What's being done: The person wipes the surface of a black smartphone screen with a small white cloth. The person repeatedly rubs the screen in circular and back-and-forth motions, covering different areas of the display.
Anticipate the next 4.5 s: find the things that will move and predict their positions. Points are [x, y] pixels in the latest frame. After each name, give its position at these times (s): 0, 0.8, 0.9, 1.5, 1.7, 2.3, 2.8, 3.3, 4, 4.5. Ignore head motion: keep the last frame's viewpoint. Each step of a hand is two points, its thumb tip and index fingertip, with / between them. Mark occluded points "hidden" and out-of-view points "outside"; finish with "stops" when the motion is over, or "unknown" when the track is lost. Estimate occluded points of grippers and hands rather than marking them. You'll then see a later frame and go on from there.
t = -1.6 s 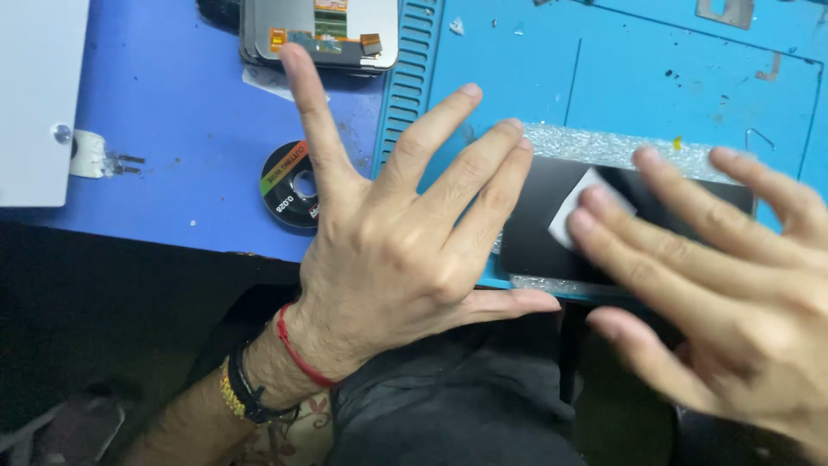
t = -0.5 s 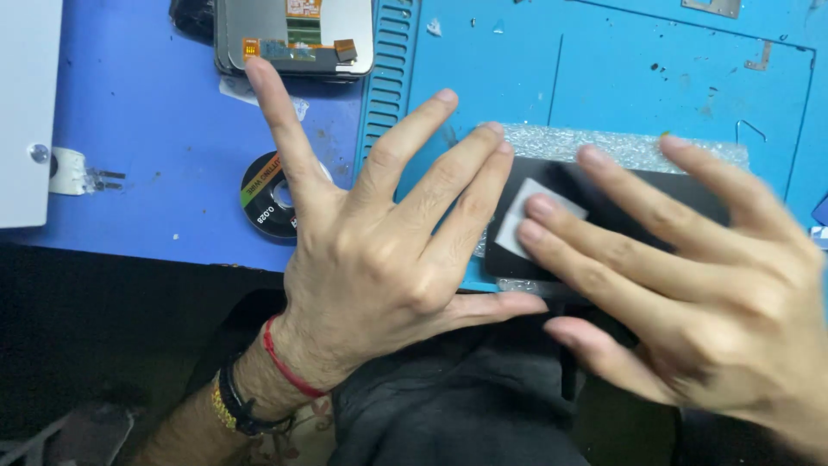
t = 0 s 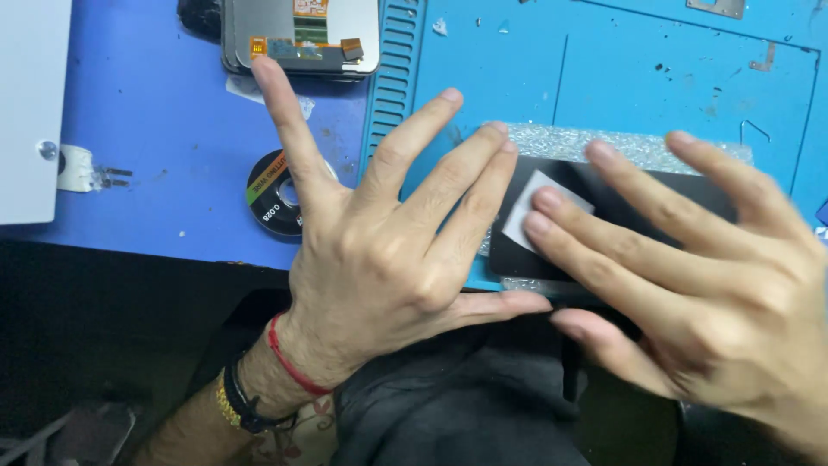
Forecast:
small white cloth: [542, 212] [544, 214] [556, 169] [521, 184] [523, 149] [553, 208] [565, 225] [542, 267] [528, 218] [549, 254]
left hand: [571, 318]/[507, 147] [565, 326]/[514, 115] [572, 316]/[516, 115] [583, 318]/[516, 115] [573, 311]/[503, 121] [586, 323]/[475, 141] [596, 317]/[482, 135] [588, 324]/[482, 136] [567, 331]/[481, 128] [585, 331]/[506, 119]
right hand: [572, 297]/[541, 205] [565, 299]/[533, 208] [560, 281]/[536, 182] [536, 294]/[505, 203] [535, 285]/[506, 186] [575, 302]/[546, 199] [592, 304]/[556, 214] [593, 351]/[539, 252] [579, 329]/[538, 215] [600, 357]/[560, 239]

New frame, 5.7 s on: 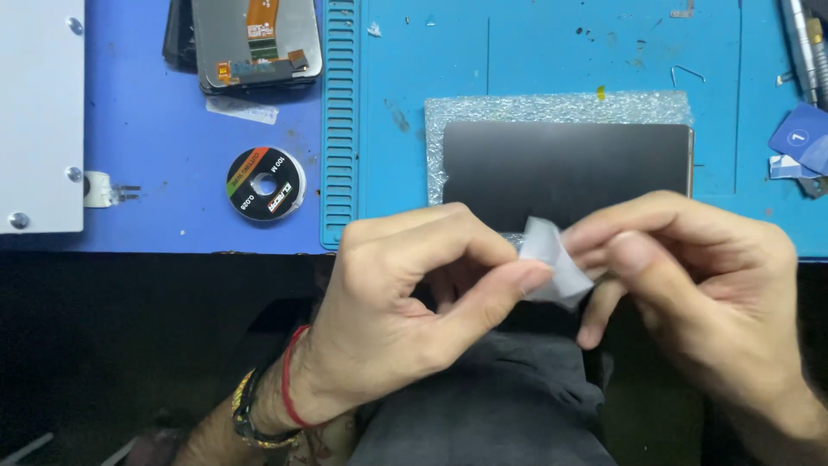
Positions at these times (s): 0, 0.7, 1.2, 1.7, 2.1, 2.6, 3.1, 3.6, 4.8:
small white cloth: [551, 261] [564, 196] [491, 192] [488, 226] [500, 164] [542, 167] [490, 158] [525, 143] [507, 132]
left hand: [541, 276]/[514, 290] [496, 250]/[457, 140] [506, 279]/[448, 96] [492, 291]/[462, 102] [497, 281]/[465, 101] [494, 278]/[463, 104] [495, 267]/[447, 80] [483, 245]/[431, 65] [512, 263]/[448, 92]
right hand: [626, 241]/[580, 235] [608, 235]/[563, 191] [529, 344]/[503, 199] [539, 336]/[500, 210] [528, 318]/[497, 180] [587, 263]/[535, 184] [527, 241]/[490, 178] [536, 225]/[502, 165] [544, 213]/[489, 164]

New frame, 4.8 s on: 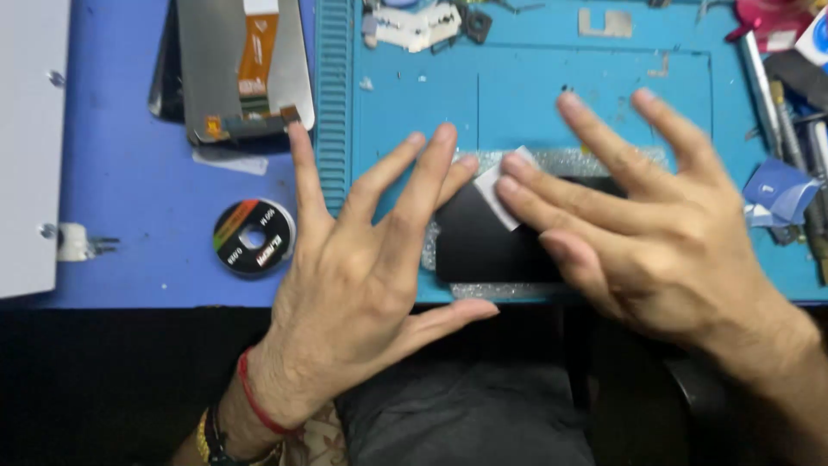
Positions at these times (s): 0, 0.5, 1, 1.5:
small white cloth: [505, 188] [520, 190] [535, 213] [539, 188]
right hand: [543, 270]/[487, 217] [583, 255]/[517, 204] [606, 270]/[540, 217] [581, 264]/[518, 205]

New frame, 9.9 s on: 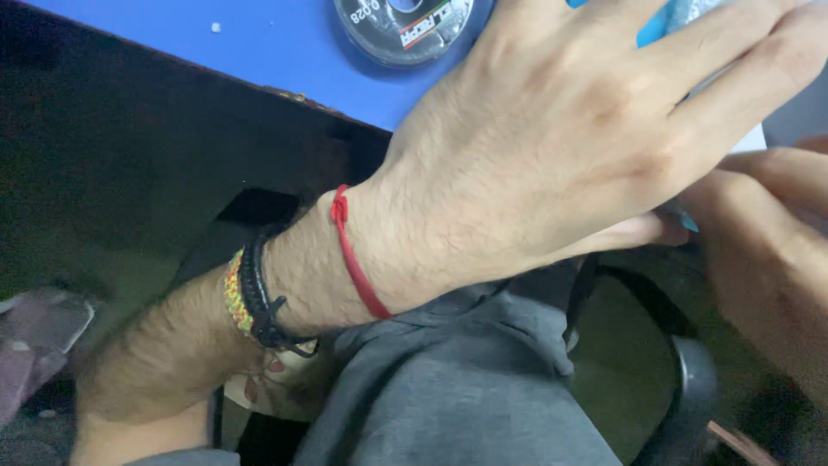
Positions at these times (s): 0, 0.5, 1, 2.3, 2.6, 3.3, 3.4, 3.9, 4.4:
small white cloth: [750, 141] [745, 140] [738, 137] [745, 130] [747, 135] [738, 143] [741, 144] [745, 151] [781, 148]
right hand: [729, 190]/[659, 183] [732, 195]/[659, 185] [732, 182]/[656, 184] [729, 178]/[651, 183] [719, 181]/[663, 181] [719, 195]/[678, 187] [718, 190]/[685, 181] [734, 214]/[702, 182] [759, 228]/[718, 184]

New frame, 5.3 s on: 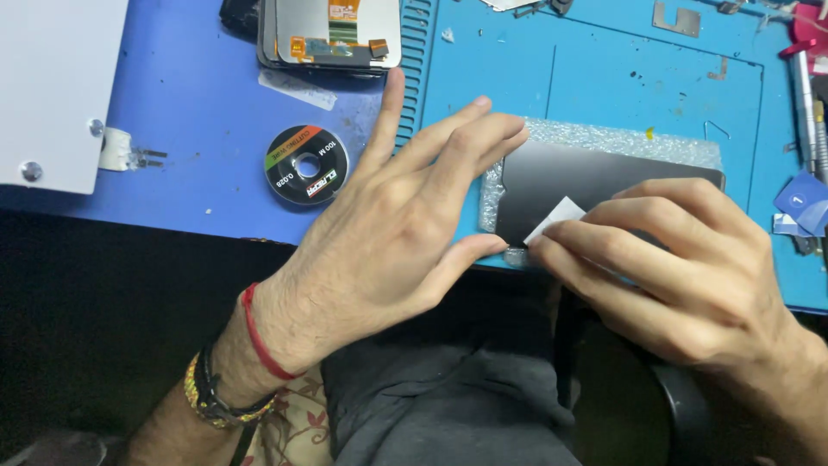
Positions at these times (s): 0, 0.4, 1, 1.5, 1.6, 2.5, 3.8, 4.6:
small white cloth: [558, 220] [541, 219] [546, 232] [544, 226] [523, 229] [544, 186] [553, 191] [544, 208]
left hand: [494, 247]/[511, 129] [496, 247]/[511, 131] [501, 247]/[501, 143] [508, 249]/[505, 135] [509, 255]/[505, 135] [515, 288]/[511, 132] [511, 278]/[521, 133] [499, 301]/[519, 137]
right hand: [551, 257]/[537, 244] [541, 258]/[527, 245] [559, 288]/[523, 249] [536, 282]/[507, 251] [540, 282]/[509, 252] [577, 315]/[549, 205] [577, 280]/[541, 204] [572, 308]/[528, 224]

